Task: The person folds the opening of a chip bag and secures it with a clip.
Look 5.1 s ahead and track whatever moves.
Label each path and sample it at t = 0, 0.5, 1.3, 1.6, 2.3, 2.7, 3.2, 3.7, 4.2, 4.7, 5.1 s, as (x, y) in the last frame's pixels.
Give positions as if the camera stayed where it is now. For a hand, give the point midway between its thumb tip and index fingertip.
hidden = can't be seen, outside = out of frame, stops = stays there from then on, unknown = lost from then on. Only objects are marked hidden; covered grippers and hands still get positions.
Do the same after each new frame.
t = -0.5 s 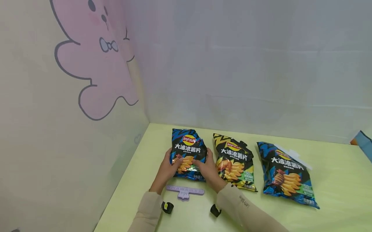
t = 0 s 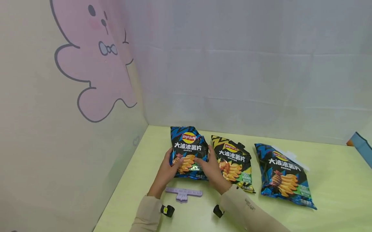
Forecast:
blue and black chip bag: (189, 153) (196, 152) (221, 166) (227, 174) (232, 185) (232, 185) (229, 185) (228, 191) (228, 192) (233, 192) (237, 193)
left hand: (177, 153) (183, 152) (205, 165) (211, 172) (216, 183) (214, 169) (232, 148) (232, 162) (233, 165) (236, 164) (238, 164)
right hand: (202, 151) (209, 149) (237, 164) (245, 173) (252, 179) (257, 177) (252, 174) (246, 176) (242, 181) (249, 180) (251, 180)

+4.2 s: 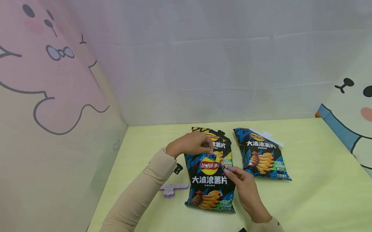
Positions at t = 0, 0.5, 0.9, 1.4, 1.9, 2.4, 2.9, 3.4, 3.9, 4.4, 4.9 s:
blue and black chip bag: (210, 182) (215, 181) (219, 181) stops
purple bag clip: (170, 188) (170, 188) (170, 188) (170, 188) (170, 188) (170, 187) (172, 185) (171, 180) (170, 173) (174, 154) (182, 140)
left hand: (212, 155) (214, 154) (217, 153) (214, 147) (177, 165) (174, 194) (173, 186) (172, 176) (168, 171) (171, 152) (179, 139)
right hand: (224, 169) (229, 167) stops

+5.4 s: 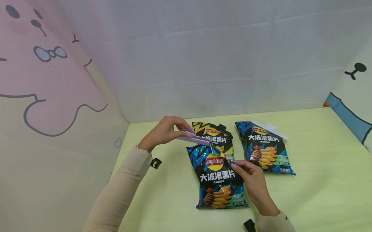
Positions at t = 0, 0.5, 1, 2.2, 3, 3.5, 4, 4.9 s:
blue and black chip bag: (218, 177) (216, 178) (212, 183) (207, 182) (204, 188) (202, 187) (200, 187) (190, 182)
purple bag clip: (193, 138) (193, 137) (195, 141) (199, 151) (199, 156) (201, 160) (202, 161) (191, 155)
left hand: (190, 134) (191, 132) (195, 136) (201, 146) (201, 151) (203, 156) (205, 156) (195, 151)
right hand: (231, 163) (228, 163) (223, 165) (218, 163) (217, 165) (218, 164) (219, 166) (203, 180)

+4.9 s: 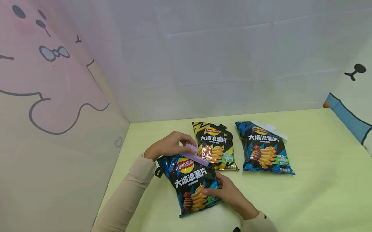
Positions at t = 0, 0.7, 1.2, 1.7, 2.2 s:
blue and black chip bag: (191, 181) (189, 180) (183, 173) (174, 160) (169, 148)
purple bag clip: (191, 155) (188, 153) (184, 147) (175, 136) (176, 127)
left hand: (196, 150) (157, 141) (175, 182) (167, 172) (154, 155)
right hand: (203, 179) (201, 181) (195, 176) (185, 167) (177, 154)

